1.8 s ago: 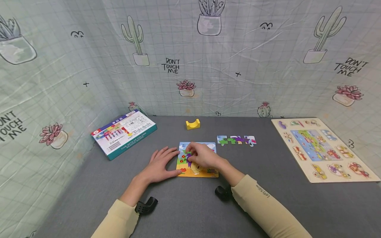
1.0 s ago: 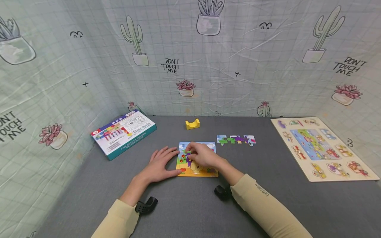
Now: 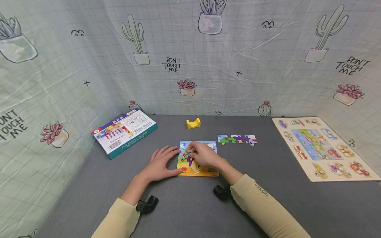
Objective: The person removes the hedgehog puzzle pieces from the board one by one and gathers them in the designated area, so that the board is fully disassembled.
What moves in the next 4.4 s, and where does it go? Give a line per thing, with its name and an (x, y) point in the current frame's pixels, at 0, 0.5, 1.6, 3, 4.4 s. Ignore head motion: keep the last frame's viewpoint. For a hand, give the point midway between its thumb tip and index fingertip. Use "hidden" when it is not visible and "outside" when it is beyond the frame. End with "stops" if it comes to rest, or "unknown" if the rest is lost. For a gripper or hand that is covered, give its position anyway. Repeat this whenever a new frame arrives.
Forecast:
puzzle piece with red flowers and purple spines: (187, 157) (187, 156) (199, 151) (225, 150) (224, 152)
right hand: (187, 154) (187, 153) (198, 147) (226, 149) (226, 152)

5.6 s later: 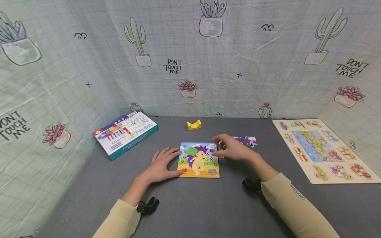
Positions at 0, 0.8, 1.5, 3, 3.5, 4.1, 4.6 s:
puzzle piece with tan hedgehog face: (199, 158) (199, 158) (199, 157) (201, 156) (215, 153) (231, 152) (240, 154)
right hand: (211, 149) (196, 157) (195, 158) (200, 150) (213, 147) (231, 145) (239, 147)

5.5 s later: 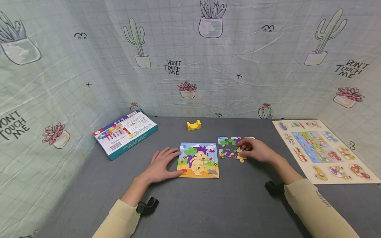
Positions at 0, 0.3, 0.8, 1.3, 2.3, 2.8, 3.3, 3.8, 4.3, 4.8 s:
right hand: (238, 151) (239, 154) (239, 154) (238, 153) (217, 149) (207, 155) stops

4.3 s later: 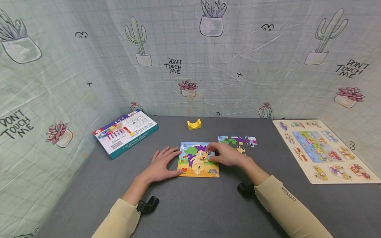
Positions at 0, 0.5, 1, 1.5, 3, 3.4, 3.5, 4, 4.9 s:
blue-green puzzle piece with paw and flower: (210, 155) (210, 155) (213, 154) (234, 149) (253, 152) stops
right hand: (206, 157) (206, 156) (213, 154) (234, 148) (252, 151) (252, 152) (253, 152) (253, 152) (243, 147)

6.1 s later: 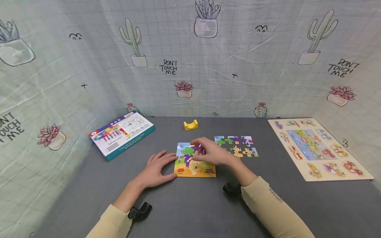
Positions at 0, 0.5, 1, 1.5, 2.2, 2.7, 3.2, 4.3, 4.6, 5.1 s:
orange-green corner puzzle piece with red spot: (183, 169) (183, 169) (182, 169) (182, 168) (182, 167) (184, 164) (198, 161) (224, 164) stops
right hand: (191, 152) (183, 163) (180, 167) (180, 167) (180, 162) (183, 157) (197, 154) (222, 159) stops

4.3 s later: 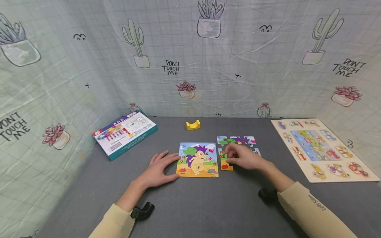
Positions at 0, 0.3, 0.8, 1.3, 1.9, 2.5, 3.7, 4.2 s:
right hand: (225, 159) (225, 160) (224, 161) (224, 164) (224, 166) (223, 163) (198, 165) (198, 170)

